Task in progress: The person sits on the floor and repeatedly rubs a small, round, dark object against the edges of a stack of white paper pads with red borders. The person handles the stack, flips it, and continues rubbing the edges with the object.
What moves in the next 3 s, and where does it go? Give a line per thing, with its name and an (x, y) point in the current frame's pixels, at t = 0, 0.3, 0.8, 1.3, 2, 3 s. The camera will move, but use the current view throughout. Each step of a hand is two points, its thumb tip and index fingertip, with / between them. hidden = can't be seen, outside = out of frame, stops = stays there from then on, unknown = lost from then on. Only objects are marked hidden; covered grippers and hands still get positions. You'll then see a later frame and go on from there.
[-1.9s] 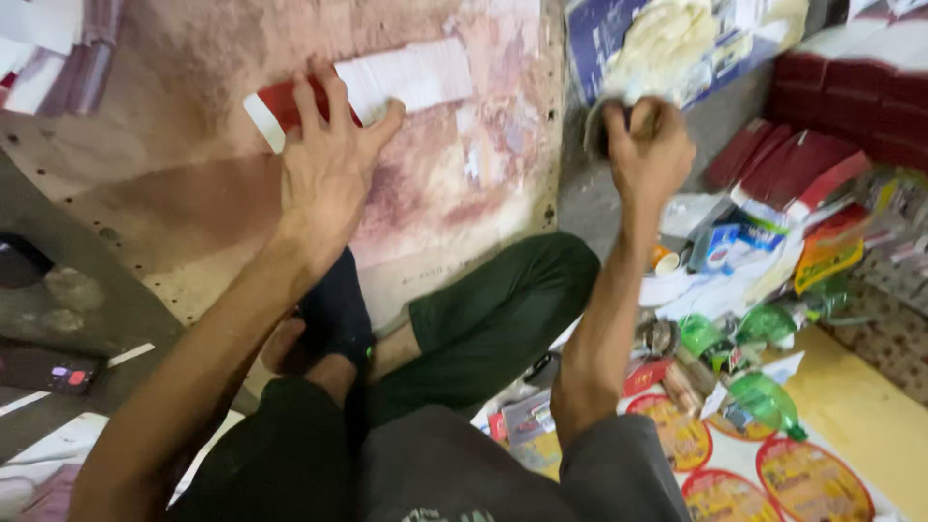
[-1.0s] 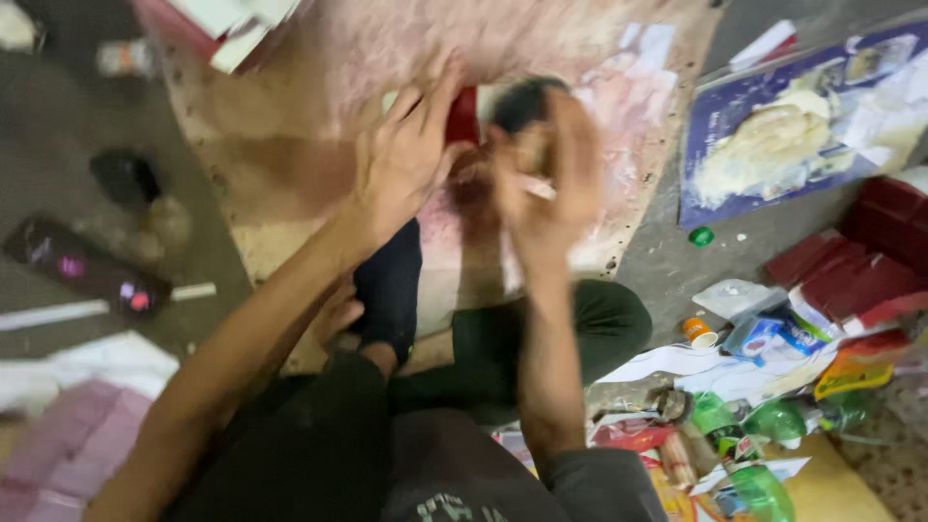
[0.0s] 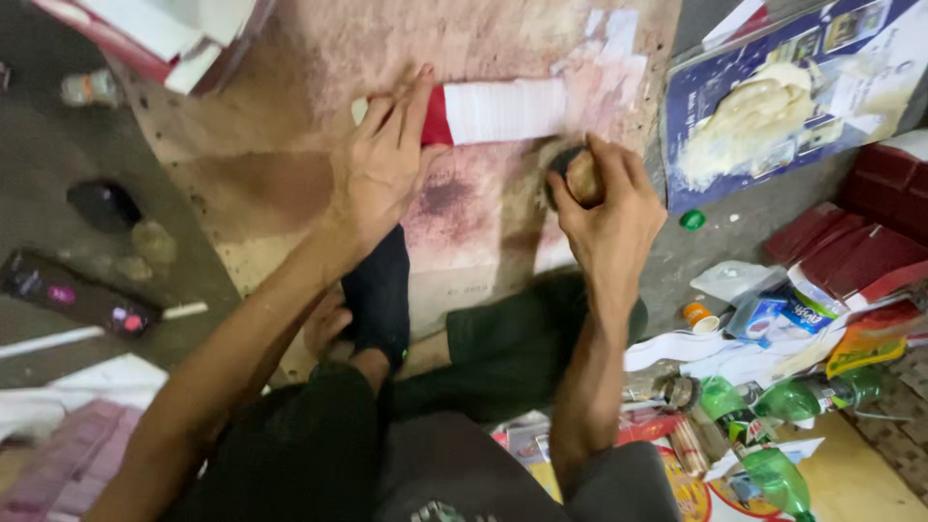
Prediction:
round dark glue brush with wooden handle: (577, 175) (541, 136) (589, 92) (479, 80) (717, 166) (707, 158)
narrow fanned stack of red-and-white paper pieces: (464, 113) (459, 113) (455, 115) (440, 116) (472, 96) (464, 96)
left hand: (447, 156)/(424, 76) (415, 143)/(475, 111) (436, 147)/(485, 115) (416, 126)/(432, 59) (437, 134)/(430, 92) (437, 133)/(424, 103)
right hand: (546, 152)/(588, 114) (526, 136)/(565, 105) (565, 98)/(624, 66) (501, 90)/(554, 51) (681, 151)/(756, 139) (542, 126)/(552, 67)

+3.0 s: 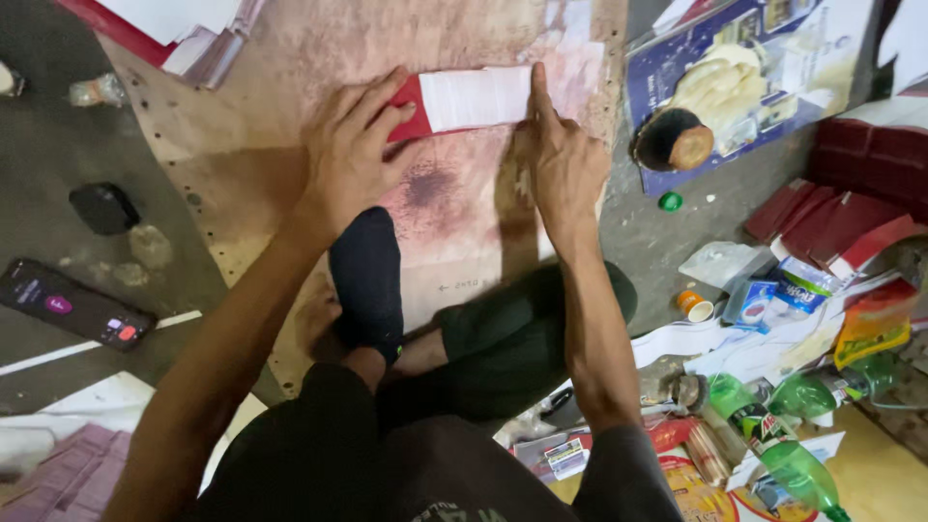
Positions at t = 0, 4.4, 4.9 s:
left hand: (419, 135)/(405, 107) (87, 45)/(47, 21) outside
right hand: (518, 129)/(521, 71) outside unknown

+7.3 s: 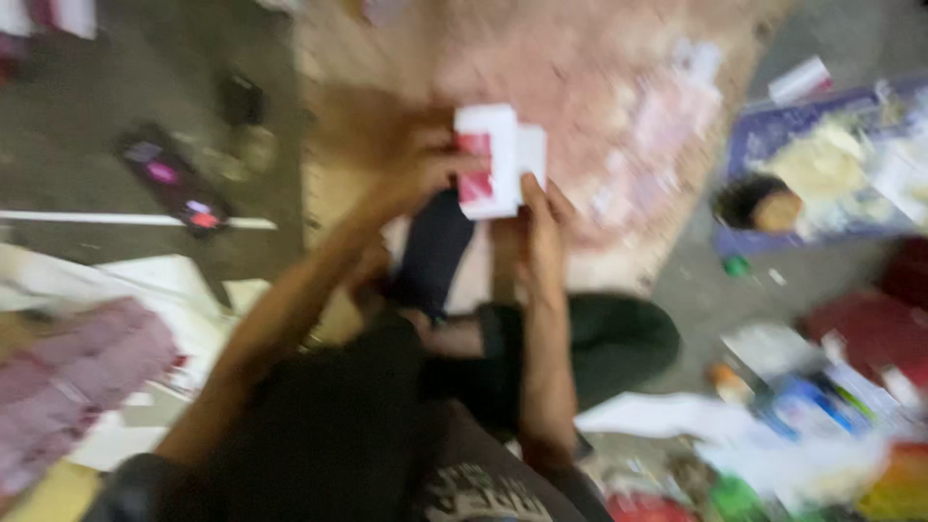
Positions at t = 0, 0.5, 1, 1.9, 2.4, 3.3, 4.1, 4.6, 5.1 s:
wide stack of red-and-white paper box blanks: (497, 161) (494, 161) (478, 154) (498, 171) (496, 174) (538, 195) (540, 178) stops
left hand: (496, 163)/(505, 149) (481, 184)/(491, 157) (478, 176)/(473, 169) (485, 184)/(479, 162) (472, 192)/(469, 165) (520, 203)/(526, 178) (502, 222)/(540, 199) (477, 231)/(526, 209) (498, 229)/(521, 210)
right hand: (521, 181)/(510, 175) (524, 198)/(522, 186) (516, 189)/(519, 187) (510, 185)/(518, 182) (501, 197)/(514, 192) (528, 212)/(590, 211) (544, 200)/(606, 185) (543, 193)/(605, 167) (556, 198)/(623, 176)

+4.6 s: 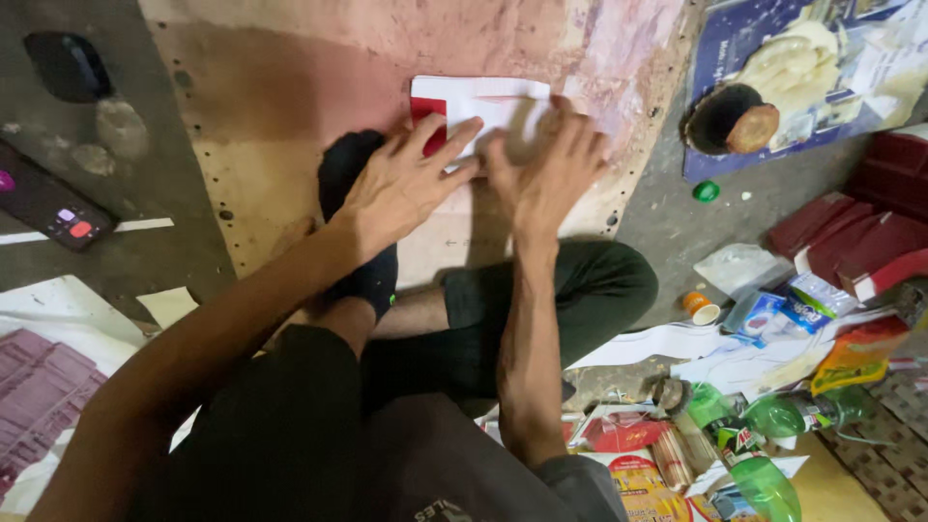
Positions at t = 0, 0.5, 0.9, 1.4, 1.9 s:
round dark glue brush with wooden handle: (732, 122) (732, 122) (732, 122) (802, 163) (727, 122)
left hand: (423, 189)/(473, 157) (446, 184)/(468, 159) (482, 177)/(473, 158) (474, 169)/(467, 149) (473, 171)/(472, 146)
right hand: (490, 135)/(556, 95) (506, 140)/(577, 105) (693, 138)/(763, 132) (807, 139)/(843, 143) (724, 113)/(785, 110)

